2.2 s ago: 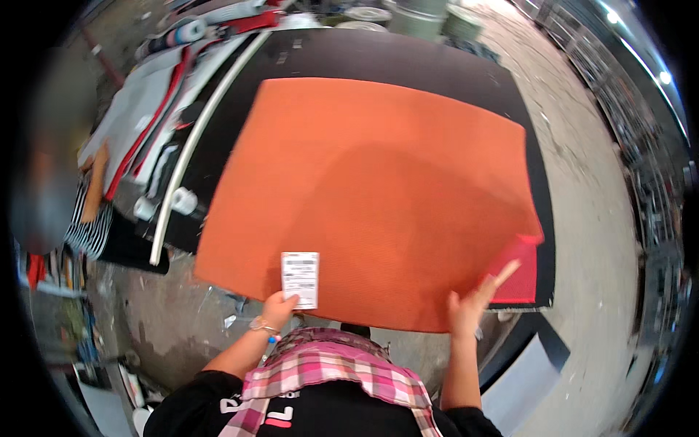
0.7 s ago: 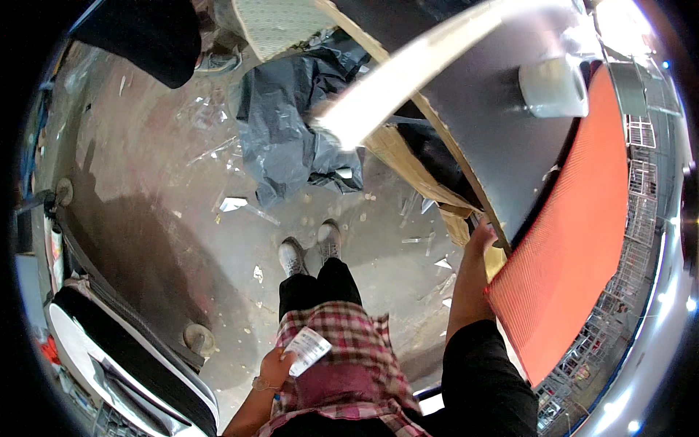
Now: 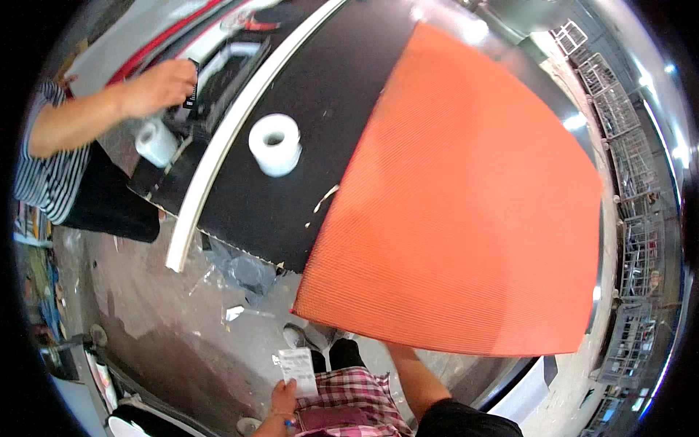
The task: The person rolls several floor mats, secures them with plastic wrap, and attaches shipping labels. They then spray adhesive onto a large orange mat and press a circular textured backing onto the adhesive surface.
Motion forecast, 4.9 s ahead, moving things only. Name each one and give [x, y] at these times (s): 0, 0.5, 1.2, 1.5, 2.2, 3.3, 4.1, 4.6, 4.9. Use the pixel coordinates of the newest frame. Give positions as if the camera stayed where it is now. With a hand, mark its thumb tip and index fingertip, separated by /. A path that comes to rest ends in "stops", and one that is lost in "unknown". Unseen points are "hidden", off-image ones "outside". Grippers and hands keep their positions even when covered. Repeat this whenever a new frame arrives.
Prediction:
white shipping label: [298, 371] [350, 365] [243, 330] [209, 310] [226, 311] [382, 326] [348, 317] [352, 312] [345, 315]
orange spray can: hidden outside outside outside [438, 318] [571, 357] [605, 293] [599, 207] [574, 165]
left hand: [291, 381]/[294, 384] [342, 396]/[359, 388] [237, 344]/[249, 338] [203, 324]/[215, 319] [216, 322]/[226, 319] [374, 343]/[374, 338] [343, 335]/[344, 329] [347, 333]/[348, 326] [340, 336]/[340, 329]
right hand: [364, 318]/[377, 297] outside/[522, 387] outside/[586, 427] [511, 431]/[570, 412] [419, 337]/[450, 294] [566, 357]/[583, 342] [607, 277]/[622, 260] [594, 213]/[608, 186] [567, 176]/[581, 140]

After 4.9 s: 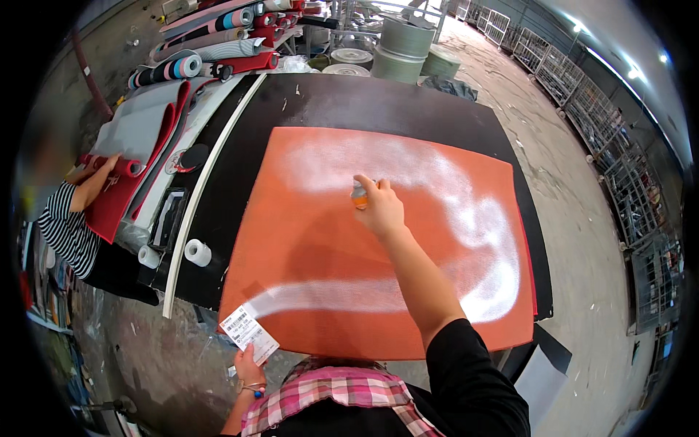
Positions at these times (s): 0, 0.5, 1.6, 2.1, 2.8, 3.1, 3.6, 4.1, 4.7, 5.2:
white shipping label: [249, 333] [242, 334] [265, 343] [248, 339] [264, 382] [276, 379] [315, 374] [294, 370] [254, 373] [204, 317]
orange spray can: [362, 199] [374, 284] [459, 338] [421, 296] [400, 288] [373, 300] [385, 237] hidden hidden hidden
rounded beige carpet piece with dotted backing: hidden hidden hidden hidden [234, 226] [234, 226] [234, 226] [234, 226] [235, 218] [205, 244]
left hand: [247, 344]/[250, 342] [240, 342]/[245, 341] [259, 351]/[264, 350] [245, 347]/[249, 346] [268, 387]/[270, 387] [280, 384]/[282, 384] [315, 378]/[318, 377] [300, 373]/[302, 375] [251, 377]/[258, 379] [211, 322]/[214, 323]
right hand: [361, 209]/[359, 178] [346, 285]/[331, 261] [449, 343]/[463, 318] [414, 279]/[423, 254] [393, 277]/[398, 255] [373, 291]/[384, 276] [372, 239]/[383, 233] [358, 274]/[359, 275] [251, 253]/[258, 257] [218, 282]/[221, 287]

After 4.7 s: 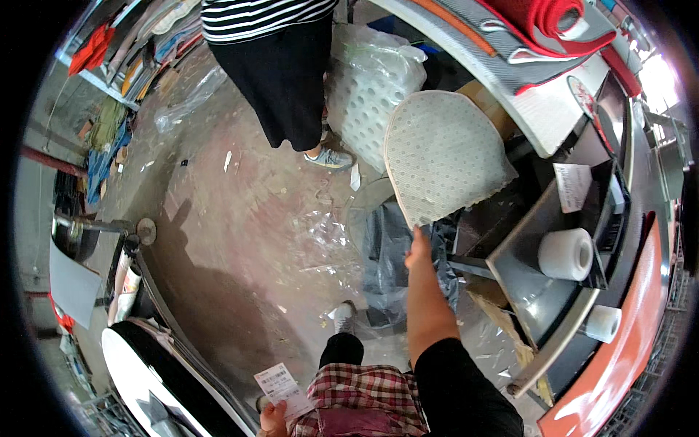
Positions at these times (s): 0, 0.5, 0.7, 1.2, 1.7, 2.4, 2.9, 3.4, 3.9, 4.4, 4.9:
white shipping label: [283, 392] [261, 316] [295, 339] outside outside outside outside outside outside outside outside
rounded beige carpet piece with dotted backing: [446, 155] [381, 218] [393, 357] outside hidden hidden hidden outside hidden [625, 401] hidden
left hand: [276, 401]/[283, 401] [268, 341]/[274, 338] [290, 371]/[297, 358] outside outside outside outside outside outside outside outside
right hand: [419, 225]/[420, 231] [337, 298]/[336, 294] [332, 378]/[324, 358] outside unknown

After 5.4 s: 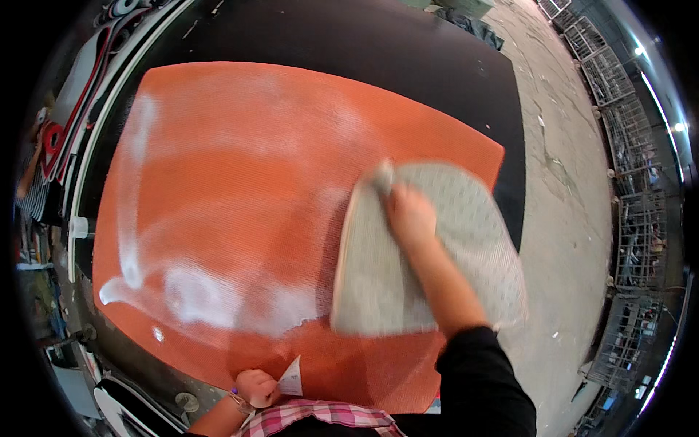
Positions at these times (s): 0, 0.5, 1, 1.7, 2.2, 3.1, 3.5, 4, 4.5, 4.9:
white shipping label: [291, 379] [289, 374] [272, 390] [147, 352] [151, 368] [113, 287] [102, 259] [112, 260] [113, 277] [114, 276]
rounded beige carpet piece with dotted backing: [426, 249] [403, 260] [384, 324] [234, 351] [139, 276] [120, 241] [154, 215] [142, 278] [194, 105] [192, 107]
left hand: [277, 388]/[273, 388] [278, 383]/[275, 381] [251, 393]/[250, 390] [149, 362]/[154, 360] [153, 377]/[158, 375] [116, 297]/[122, 292] [100, 271]/[102, 266] [105, 265]/[109, 265] [106, 282]/[112, 282] [106, 282]/[111, 285]
right hand: [389, 202]/[396, 201] [345, 247]/[357, 240] [365, 266]/[375, 273] [211, 350]/[216, 343] [116, 279]/[117, 275] [98, 246]/[103, 240] [136, 192]/[143, 190] [125, 273]/[130, 272] [179, 71]/[186, 69] [176, 92]/[186, 89]

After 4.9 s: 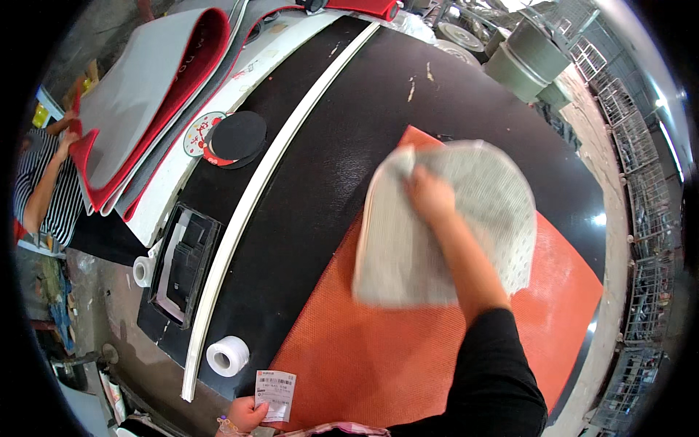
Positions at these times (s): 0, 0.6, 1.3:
white shipping label: [274, 395] [265, 394] [268, 379]
rounded beige carpet piece with dotted backing: [442, 224] [466, 219] [444, 435]
left hand: [265, 407]/[267, 405] [258, 405]/[259, 406] [262, 390]/[265, 386]
right hand: [408, 188]/[418, 188] [453, 154]/[458, 158] [395, 430]/[408, 427]

